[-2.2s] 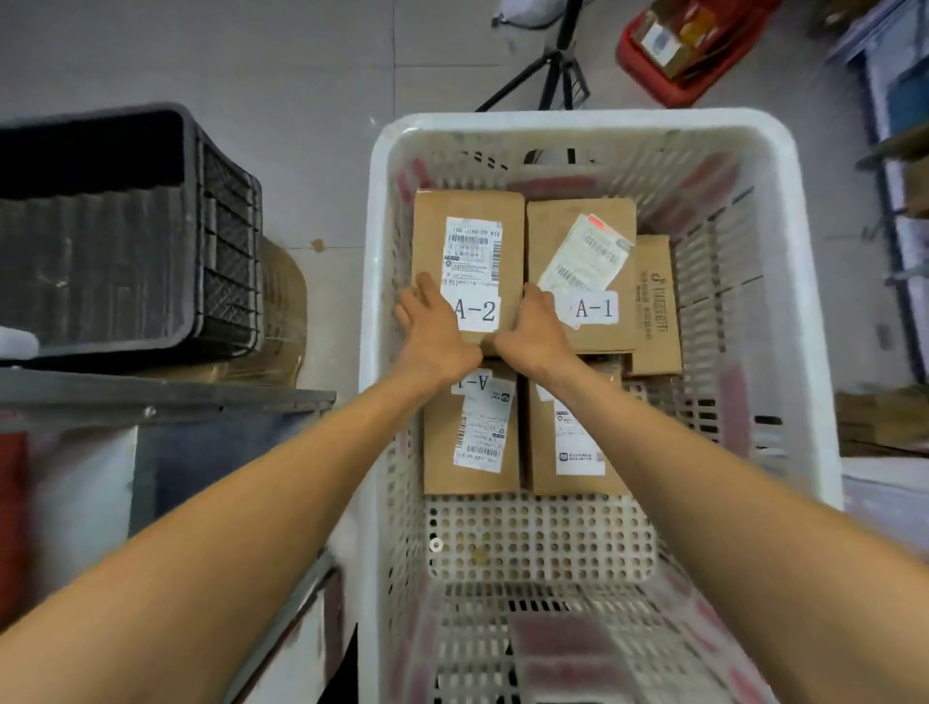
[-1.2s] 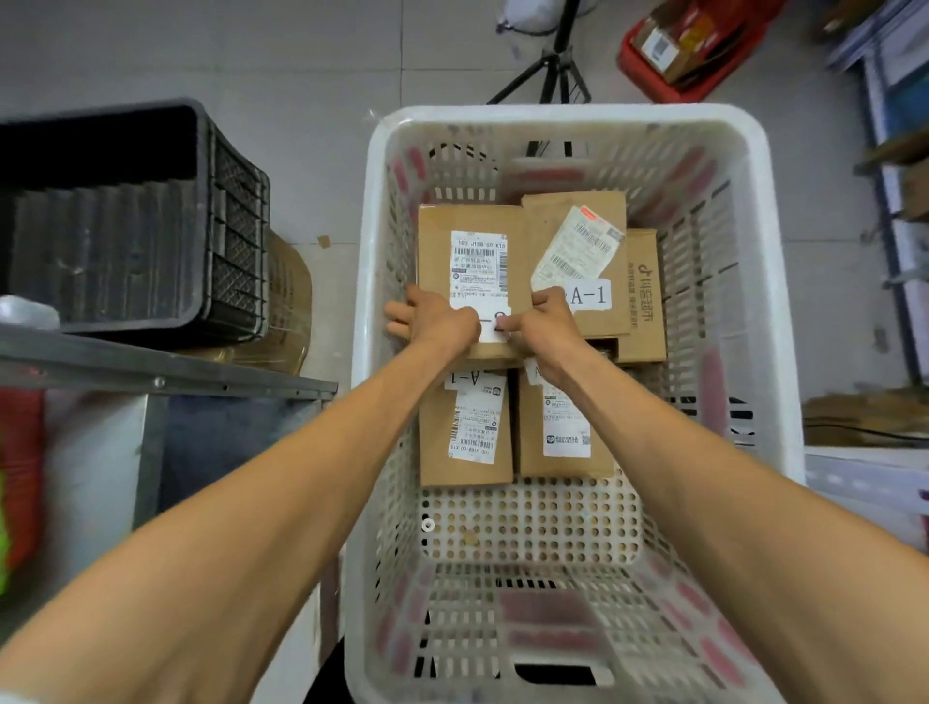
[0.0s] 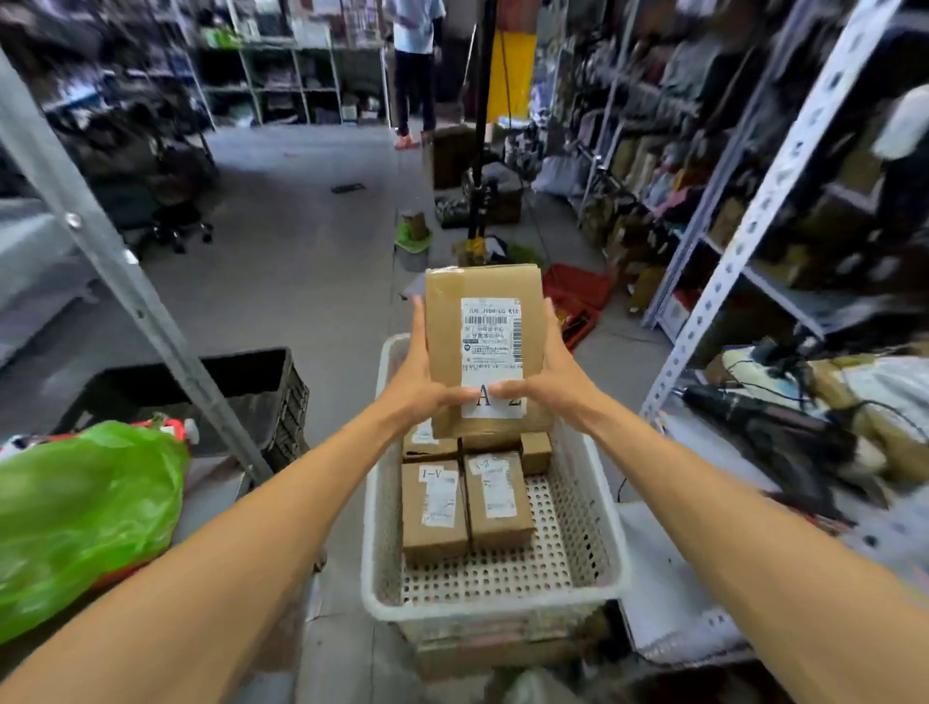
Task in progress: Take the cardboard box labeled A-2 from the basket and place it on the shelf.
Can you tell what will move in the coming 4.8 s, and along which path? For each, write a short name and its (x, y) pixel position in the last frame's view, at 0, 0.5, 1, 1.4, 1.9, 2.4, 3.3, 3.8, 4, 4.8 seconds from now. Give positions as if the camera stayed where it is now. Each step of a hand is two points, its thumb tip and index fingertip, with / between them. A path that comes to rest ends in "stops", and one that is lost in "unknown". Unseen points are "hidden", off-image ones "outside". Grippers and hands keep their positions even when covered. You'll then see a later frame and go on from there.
cardboard box labeled A-2 at the bottom: (485, 350) (532, 495) outside outside hidden hidden hidden hidden hidden hidden
left hand: (484, 400)/(417, 303) (514, 571)/(437, 385) outside/(585, 616) outside unknown
right hand: (492, 395)/(540, 303) (535, 581)/(653, 423) outside/(908, 686) outside unknown

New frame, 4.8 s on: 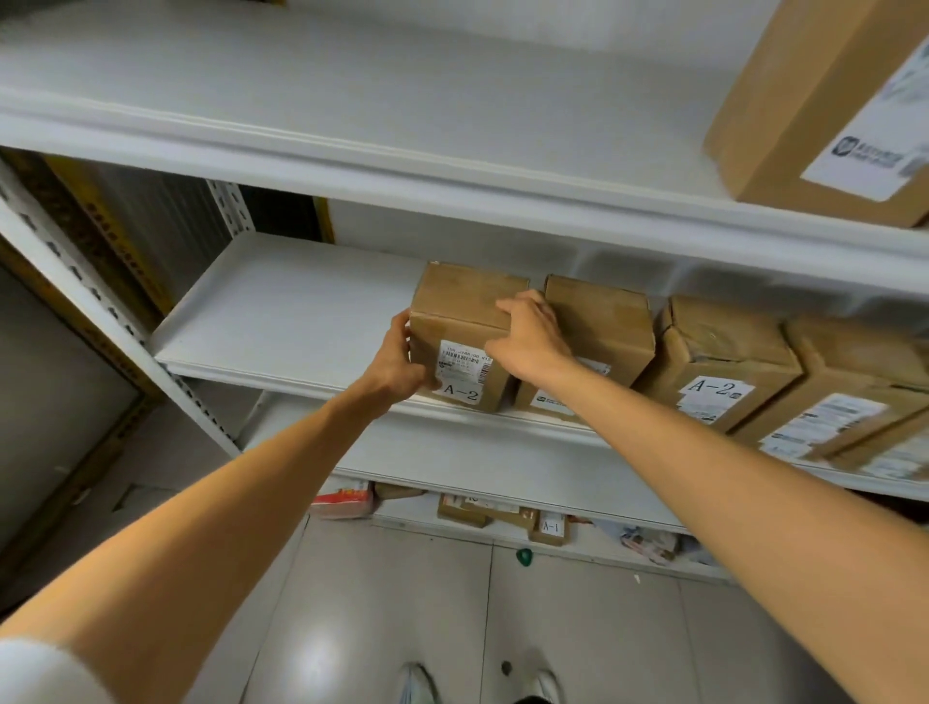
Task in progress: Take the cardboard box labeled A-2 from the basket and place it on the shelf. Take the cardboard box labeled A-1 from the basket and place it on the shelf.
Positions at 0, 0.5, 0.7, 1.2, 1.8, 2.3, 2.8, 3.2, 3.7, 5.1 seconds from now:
cardboard box labeled A-2 at the bottom: (464, 334) (465, 334) (470, 335) (479, 320) stops
left hand: (439, 383)/(423, 313) (438, 388)/(409, 322) (415, 378)/(391, 320) (262, 618)/(184, 555) unknown
right hand: (498, 342)/(501, 293) (483, 352)/(470, 301) (447, 346)/(437, 300) (293, 567)/(245, 518) unknown

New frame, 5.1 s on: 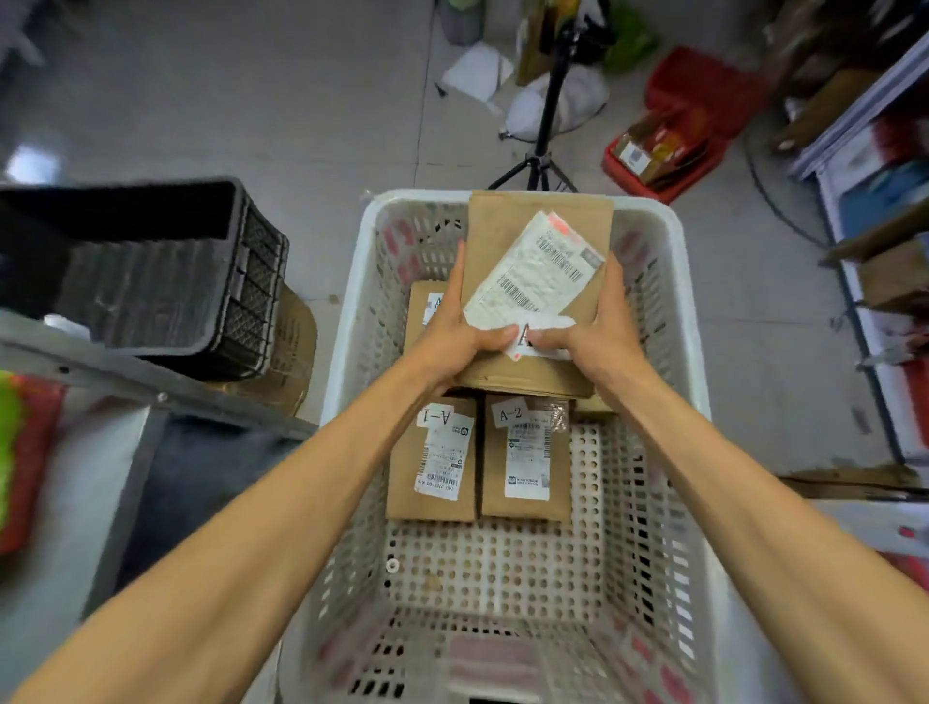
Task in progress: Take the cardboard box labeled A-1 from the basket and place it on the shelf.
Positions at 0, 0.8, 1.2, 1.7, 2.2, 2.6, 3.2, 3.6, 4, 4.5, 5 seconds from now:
cardboard box labeled A-1 with slanted red-marked label: (533, 292) (505, 562) hidden hidden hidden hidden hidden hidden hidden hidden hidden
left hand: (525, 343)/(475, 257) outside/(302, 373) unknown
right hand: (527, 341)/(579, 254) outside/(718, 448) unknown

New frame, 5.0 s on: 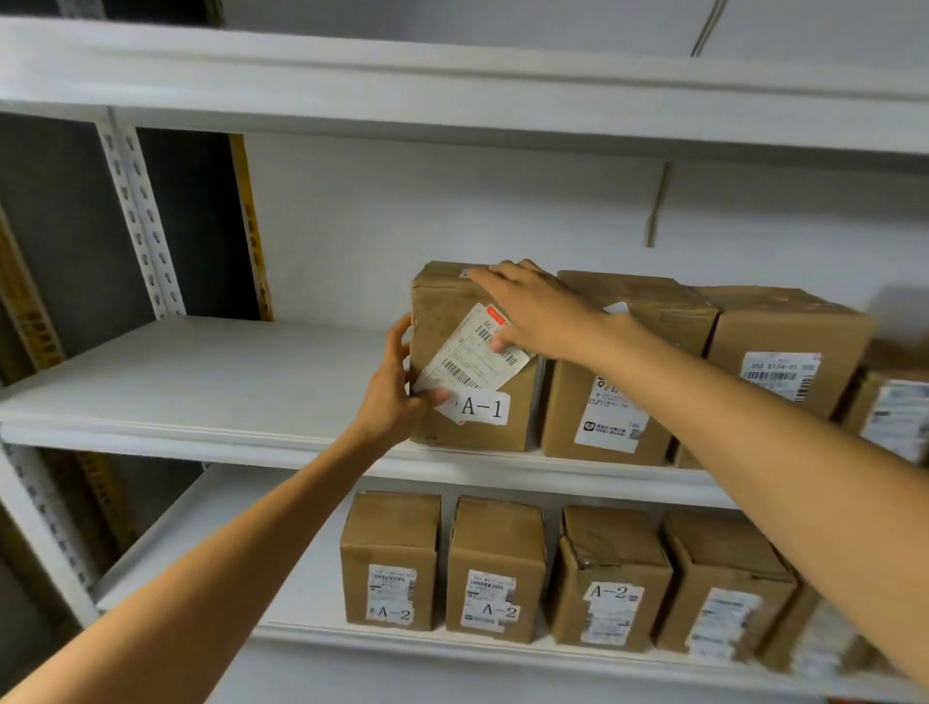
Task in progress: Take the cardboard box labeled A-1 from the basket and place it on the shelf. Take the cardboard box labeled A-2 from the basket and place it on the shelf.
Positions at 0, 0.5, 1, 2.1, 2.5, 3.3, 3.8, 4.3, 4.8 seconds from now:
left hand: (450, 389)/(419, 318) (451, 388)/(420, 313) (260, 409)/(249, 367) unknown
right hand: (490, 344)/(466, 265) (506, 336)/(469, 264) (293, 383)/(271, 339) unknown

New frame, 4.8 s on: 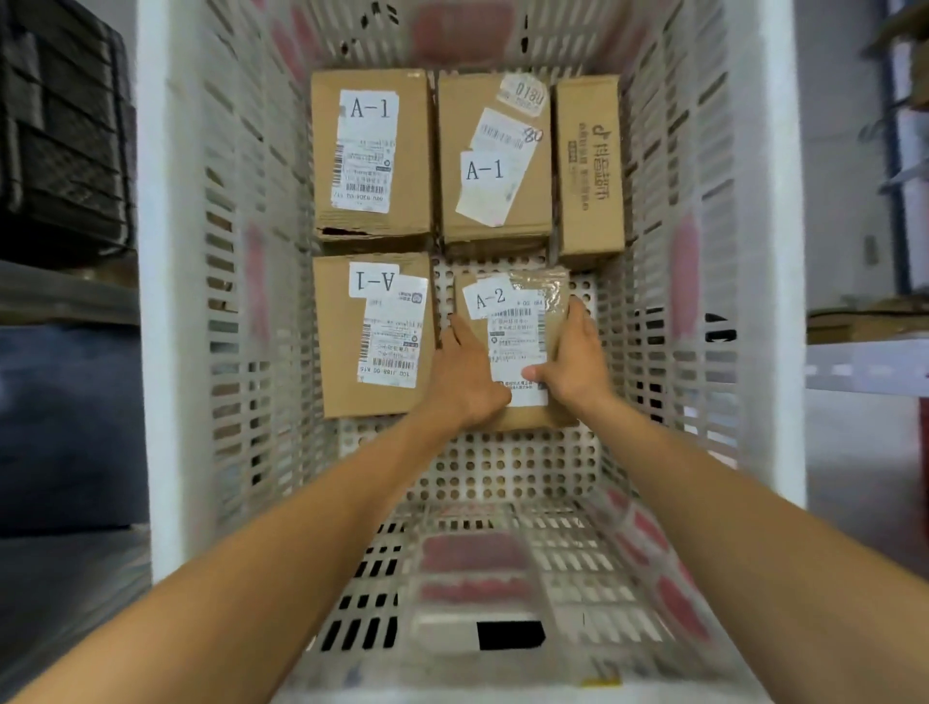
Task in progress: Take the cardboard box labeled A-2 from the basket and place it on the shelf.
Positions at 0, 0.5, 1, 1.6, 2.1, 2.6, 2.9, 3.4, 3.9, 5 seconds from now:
taped cardboard box labeled A-2 at the top corner: (514, 348) (526, 366) (536, 339) hidden hidden hidden hidden hidden hidden hidden
left hand: (507, 390)/(453, 311) (533, 387)/(464, 321) (541, 391)/(460, 276) unknown
right hand: (524, 373)/(566, 302) (514, 392)/(579, 323) (534, 402)/(590, 290) unknown

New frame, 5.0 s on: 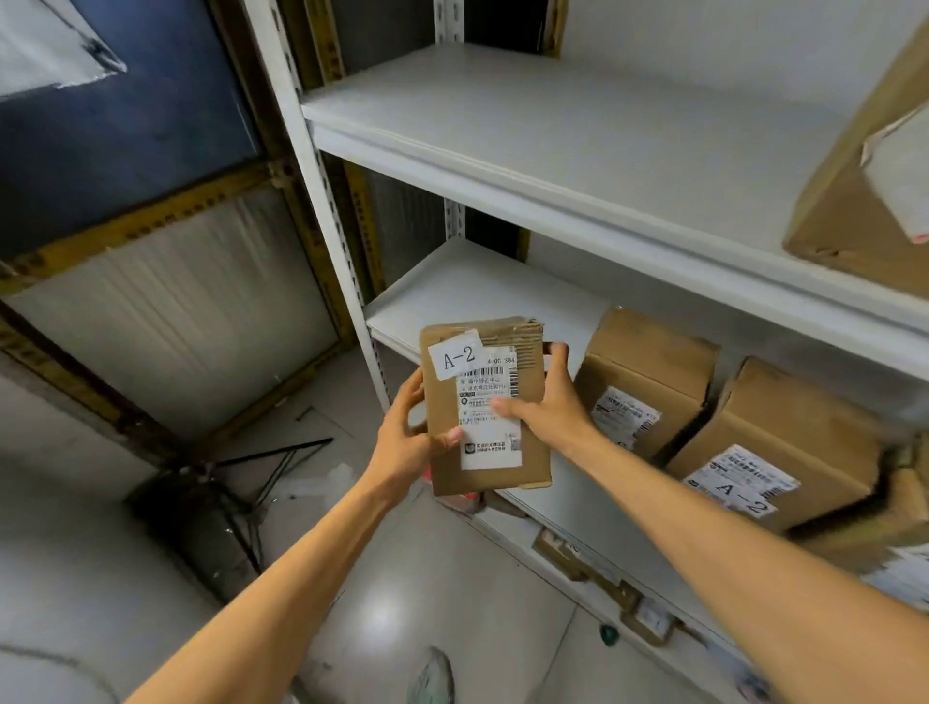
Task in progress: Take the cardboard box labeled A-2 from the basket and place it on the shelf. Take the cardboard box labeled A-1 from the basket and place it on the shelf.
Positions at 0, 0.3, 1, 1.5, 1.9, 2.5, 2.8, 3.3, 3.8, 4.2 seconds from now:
taped cardboard box labeled A-2 at the top corner: (486, 406) (476, 359) (509, 331) (530, 331) (544, 322) (544, 322) hidden hidden hidden hidden
left hand: (460, 431)/(432, 369) (453, 384)/(435, 325) (488, 362)/(476, 308) (509, 356)/(496, 305) (439, 360)/(431, 311) outside outside unknown
right hand: (492, 403)/(529, 356) (489, 373)/(530, 291) (543, 351)/(552, 297) (549, 354)/(540, 283) (470, 342)/(471, 295) (241, 680)/(197, 615) outside unknown

